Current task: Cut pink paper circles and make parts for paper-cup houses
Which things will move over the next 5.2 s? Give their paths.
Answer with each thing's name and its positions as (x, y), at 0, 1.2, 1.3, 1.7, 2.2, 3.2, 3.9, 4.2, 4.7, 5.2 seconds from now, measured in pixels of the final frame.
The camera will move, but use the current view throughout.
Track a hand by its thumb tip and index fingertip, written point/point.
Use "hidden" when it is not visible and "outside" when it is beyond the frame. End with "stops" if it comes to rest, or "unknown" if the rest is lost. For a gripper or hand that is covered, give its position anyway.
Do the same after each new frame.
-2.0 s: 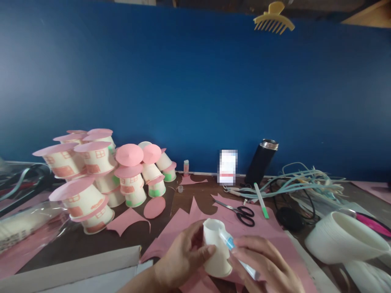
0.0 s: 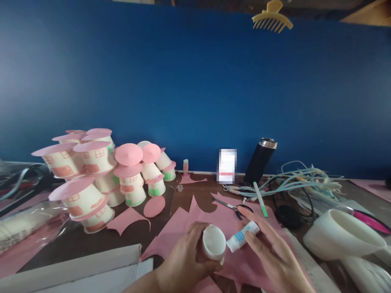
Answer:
white paper cup: (214, 245) (214, 245) (214, 245) (214, 245) (209, 236) (207, 232) (207, 232) (207, 233) (211, 241) (211, 241)
white and blue glue tube: (243, 236) (243, 234) (243, 234) (242, 239) (269, 217) (269, 204) (265, 199) (264, 200) (267, 203) (267, 203)
left hand: (215, 268)/(214, 232) (217, 271)/(214, 233) (218, 271)/(214, 233) (218, 272)/(214, 234) (210, 257)/(209, 226) (210, 247)/(206, 223) (211, 247)/(206, 223) (212, 250)/(205, 219) (186, 216)/(185, 202) (157, 213)/(158, 210)
right hand: (247, 230)/(241, 211) (243, 227)/(242, 217) (243, 230)/(241, 218) (242, 239)/(240, 214) (276, 212)/(272, 205) (266, 199)/(265, 199) (266, 199)/(270, 195) (257, 199)/(264, 190) (237, 217)/(237, 206) (238, 221)/(234, 211)

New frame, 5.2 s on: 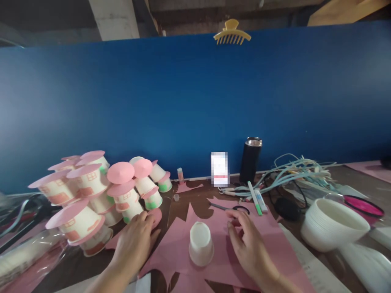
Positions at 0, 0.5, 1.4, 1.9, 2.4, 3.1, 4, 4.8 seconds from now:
pink paper cone roof: (155, 216) (169, 211) (194, 221) (198, 231) (200, 235) stops
left hand: (154, 227)/(155, 224) (161, 211)/(159, 216) (181, 216)/(180, 223) (187, 220)/(187, 226) (190, 222)/(190, 227) (192, 223)/(190, 232) (192, 224)/(184, 232) (192, 224)/(186, 234)
right hand: (232, 223)/(228, 215) (233, 223)/(228, 215) (225, 224)/(221, 228) (222, 228)/(220, 234) (221, 225)/(218, 229) (209, 230)/(208, 227) (208, 227)/(208, 226) (208, 226)/(207, 226)

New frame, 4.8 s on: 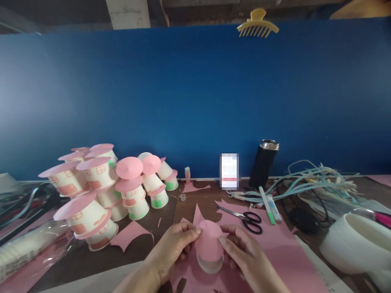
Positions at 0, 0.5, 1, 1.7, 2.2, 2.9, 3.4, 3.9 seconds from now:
left hand: (202, 229)/(194, 238) (205, 228)/(197, 238) (210, 235)/(203, 233) (205, 220)/(201, 231) (203, 225)/(209, 224) (203, 230)/(211, 232) (200, 232)/(210, 236) (196, 237)/(204, 241)
right hand: (219, 232)/(217, 231) (220, 234)/(217, 232) (223, 230)/(219, 230) (220, 234)/(218, 227) (221, 238)/(213, 227) (219, 235)/(210, 225) (220, 240)/(210, 227) (225, 248)/(214, 232)

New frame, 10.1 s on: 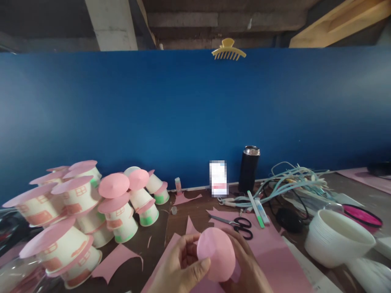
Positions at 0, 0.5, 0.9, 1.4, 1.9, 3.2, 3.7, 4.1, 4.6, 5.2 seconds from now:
pink paper cone roof: (216, 254) (214, 257) (208, 255) (206, 251) stops
left hand: (208, 257)/(208, 238) (207, 259)/(208, 240) (204, 258)/(203, 246) (192, 232)/(197, 239) (199, 237)/(201, 239) (208, 254)/(202, 241) (209, 254)/(202, 242) (208, 255)/(197, 236) (202, 255)/(204, 236) (204, 258)/(205, 237)
right hand: (221, 266)/(216, 234) (221, 269)/(215, 236) (216, 280)/(212, 244) (221, 243)/(220, 225) (213, 254)/(214, 230) (216, 251)/(218, 232) (218, 253)/(218, 233) (219, 254)/(222, 226) (218, 263)/(214, 235) (210, 263)/(210, 235)

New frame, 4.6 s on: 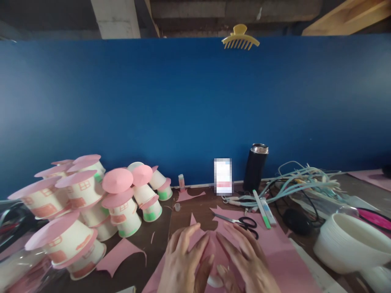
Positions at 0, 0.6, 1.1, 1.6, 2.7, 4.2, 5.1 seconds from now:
left hand: (207, 254)/(209, 235) (208, 258)/(210, 236) (209, 258)/(210, 237) (209, 261)/(209, 238) (212, 261)/(220, 252) (216, 264)/(223, 256) (214, 267)/(223, 262)
right hand: (223, 263)/(219, 234) (215, 263)/(215, 234) (220, 267)/(218, 235) (220, 271)/(221, 237) (230, 269)/(231, 234) (228, 252)/(227, 229) (225, 246)/(226, 227)

